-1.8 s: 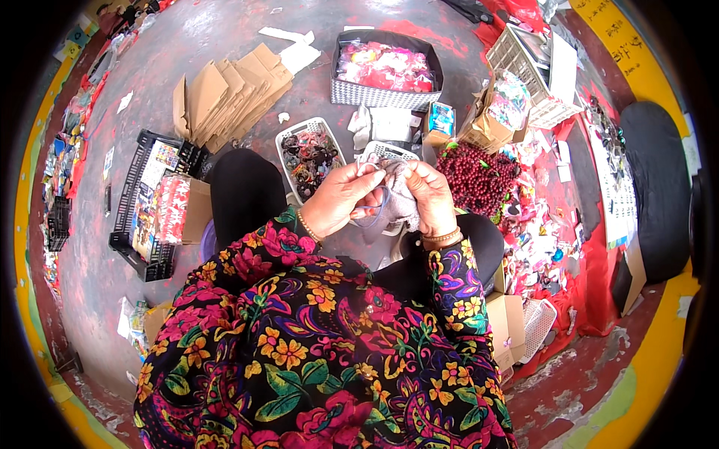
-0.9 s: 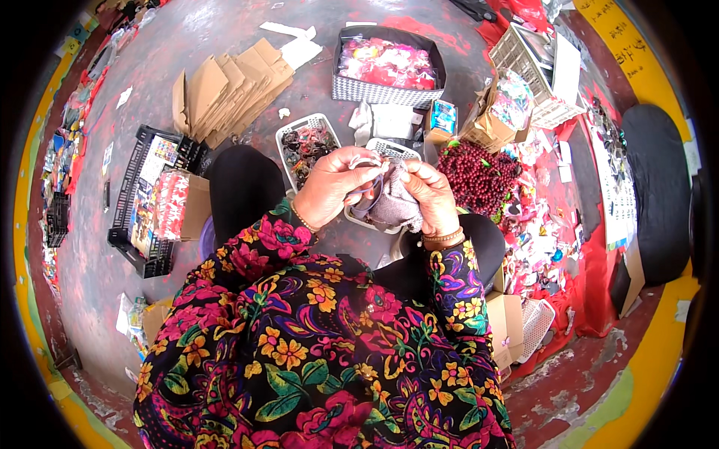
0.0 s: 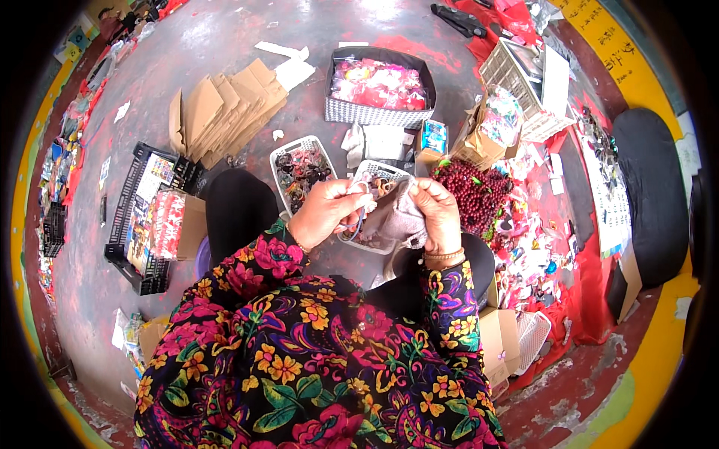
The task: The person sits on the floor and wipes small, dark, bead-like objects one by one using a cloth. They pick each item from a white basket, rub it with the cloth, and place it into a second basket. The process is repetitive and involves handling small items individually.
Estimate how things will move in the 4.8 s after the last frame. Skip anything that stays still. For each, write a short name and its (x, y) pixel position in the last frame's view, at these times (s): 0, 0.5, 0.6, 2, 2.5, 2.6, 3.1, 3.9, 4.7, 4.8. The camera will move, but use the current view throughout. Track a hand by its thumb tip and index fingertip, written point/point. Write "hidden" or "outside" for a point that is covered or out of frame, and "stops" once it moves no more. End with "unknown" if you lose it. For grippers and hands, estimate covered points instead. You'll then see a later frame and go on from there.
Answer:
grey-mauve wiping cloth: (395, 219) (381, 229) (380, 230) (414, 206) (476, 204) (469, 200) (452, 198) (400, 216) (405, 210) (404, 212)
purple hair tie with green ball: hidden hidden hidden hidden hidden hidden (365, 208) (377, 205) stops
left hand: (367, 198)/(369, 207) (376, 209)/(374, 220) (376, 209)/(375, 219) (352, 190)/(357, 194) (358, 200)/(363, 204) (365, 202)/(369, 207) (363, 195)/(374, 192) (384, 191)/(384, 167) (389, 201)/(393, 191) (389, 202)/(391, 195)
right hand: (407, 192)/(407, 186) (383, 196)/(381, 202) (384, 195)/(381, 202) (451, 180)/(442, 181) (511, 191)/(495, 177) (506, 189)/(489, 174) (486, 182)/(472, 170) (411, 191)/(408, 186) (421, 186)/(416, 186) (428, 184)/(422, 184)

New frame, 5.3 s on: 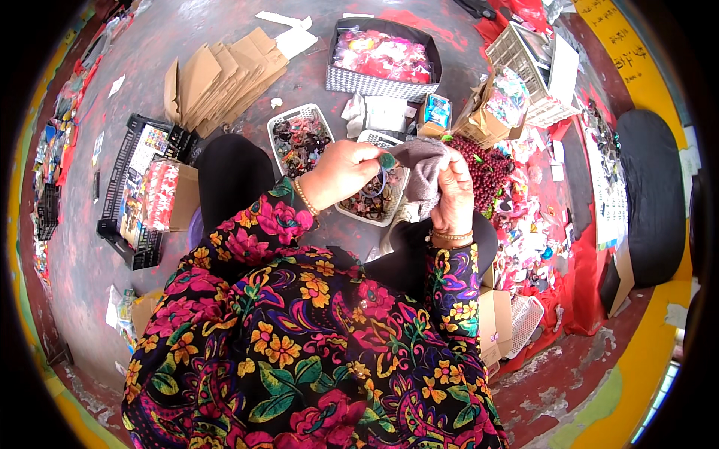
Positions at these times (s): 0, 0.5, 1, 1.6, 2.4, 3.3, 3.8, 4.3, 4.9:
grey-mauve wiping cloth: (422, 168) (398, 185) (403, 196) (390, 190) (408, 187) (409, 189) (391, 206) (402, 197) (398, 194)
purple hair tie with green ball: (384, 166) (387, 175) (389, 185) (384, 173) (387, 163) (388, 164) (385, 170) (391, 174) (391, 176)
left hand: (378, 164)/(386, 159) (390, 191)/(391, 189) (380, 187)/(398, 178) (381, 187)/(375, 188) (381, 163)/(385, 166) (378, 168)/(380, 161) (382, 187)/(386, 182) (379, 171)/(384, 164) (383, 181)/(386, 176)
right hand: (442, 163)/(437, 148) (403, 165)/(397, 158) (408, 163)/(402, 161) (392, 175)/(393, 167) (419, 164)/(415, 153) (429, 159)/(418, 156) (394, 170)/(388, 166) (416, 163)/(410, 158) (400, 169)/(400, 162)

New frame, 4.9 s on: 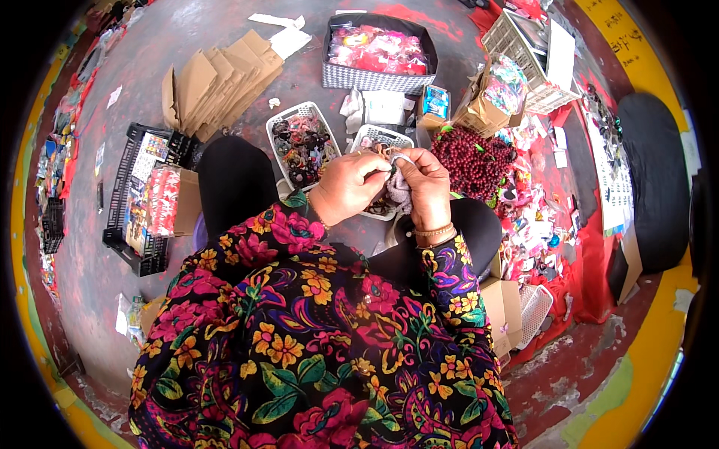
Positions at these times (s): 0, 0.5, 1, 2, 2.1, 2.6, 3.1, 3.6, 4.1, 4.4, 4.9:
grey-mauve wiping cloth: (399, 186) (403, 182) (408, 185) (401, 191) (402, 180) (394, 187) (400, 177) (399, 194) (390, 177) (402, 183) (477, 168)
purple hair tie with green ball: (390, 168) (380, 154) (361, 152) (384, 183) (378, 173) (384, 167) (378, 158) (388, 174) (380, 176) (373, 153) (350, 182)
left hand: (382, 174)/(385, 168) (364, 151)/(376, 144) (365, 156)/(379, 166) (385, 191)/(380, 209) (380, 181)/(377, 197) (379, 176)/(377, 171) (370, 160)/(377, 171) (380, 175)/(386, 183) (378, 173)/(381, 181) (368, 156)/(373, 167) (354, 174)/(354, 177)
right hand: (399, 161)/(398, 154) (409, 158)/(406, 151) (423, 153)/(414, 154) (410, 159)/(406, 154) (412, 160)/(409, 151) (400, 163)/(399, 159) (403, 164)/(400, 147) (403, 163)/(400, 155) (395, 168)/(395, 159) (436, 155)/(433, 149) (511, 169)/(509, 156)

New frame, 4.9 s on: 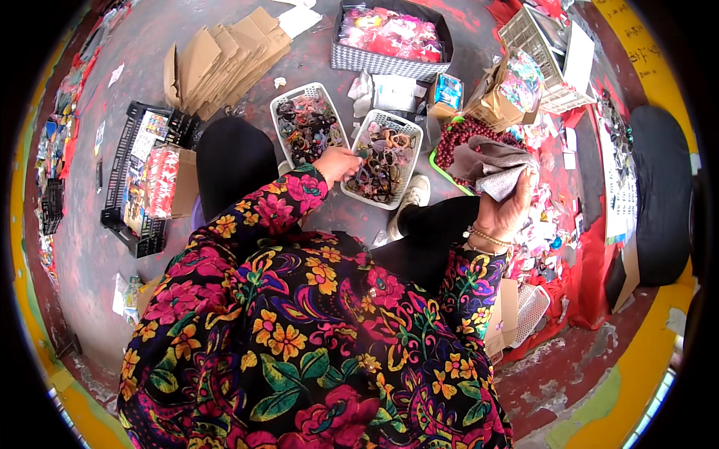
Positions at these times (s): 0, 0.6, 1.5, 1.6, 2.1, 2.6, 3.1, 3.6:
grey-mauve wiping cloth: (491, 166) (458, 159) (435, 155) (434, 155) (429, 161) (436, 165) (434, 177) (427, 191)
black hair ties with beads: hidden hidden hidden hidden (306, 136) (298, 108) (315, 88) (407, 136)
left hand: (361, 161)/(360, 164) (333, 176)/(333, 175) (307, 168)/(307, 161) (309, 165)/(308, 160) (306, 137)/(304, 134) (291, 112)/(289, 109) (309, 105)/(312, 93) (394, 154)/(402, 143)
right hand: (526, 171)/(525, 158) (509, 163)/(504, 148) (480, 157)/(473, 146) (478, 156)/(470, 145) (472, 150)/(462, 140) (470, 150)/(460, 141) (469, 147)/(452, 155) (425, 157)/(426, 146)

